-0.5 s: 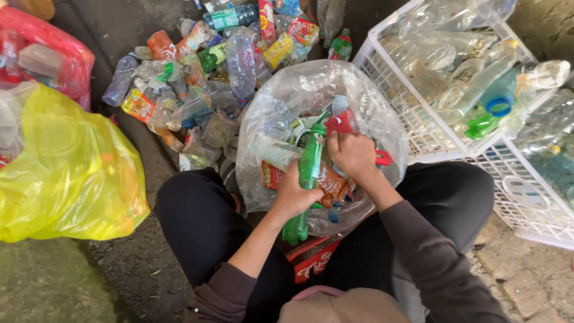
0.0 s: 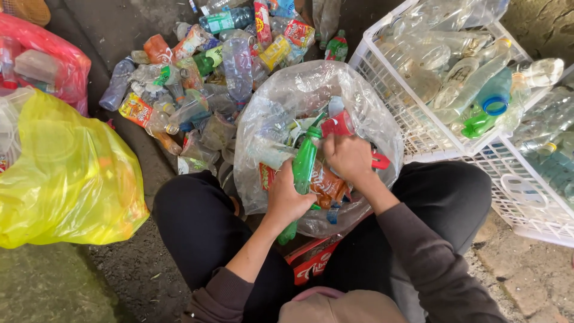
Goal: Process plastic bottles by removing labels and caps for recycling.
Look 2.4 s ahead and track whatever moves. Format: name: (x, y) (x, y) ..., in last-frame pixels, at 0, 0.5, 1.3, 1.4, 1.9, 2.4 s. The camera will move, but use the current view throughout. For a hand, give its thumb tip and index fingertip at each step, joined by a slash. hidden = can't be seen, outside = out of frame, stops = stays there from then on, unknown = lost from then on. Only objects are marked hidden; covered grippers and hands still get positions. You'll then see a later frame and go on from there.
green plastic bottle: (301, 182) (298, 179) (297, 171) (299, 172) (300, 170) (308, 188)
red utility knife: (376, 160) (375, 171) (353, 172) (352, 175) (364, 172) (376, 161)
left hand: (312, 197)/(300, 165) (310, 190)/(292, 152) (316, 177)/(298, 147) (321, 185)/(298, 149) (319, 187)/(304, 160) (321, 205)/(315, 176)
right hand: (327, 138)/(336, 156) (322, 146)/(330, 163) (339, 141)/(330, 142) (338, 136)/(328, 154) (314, 164)/(330, 178) (327, 139)/(337, 155)

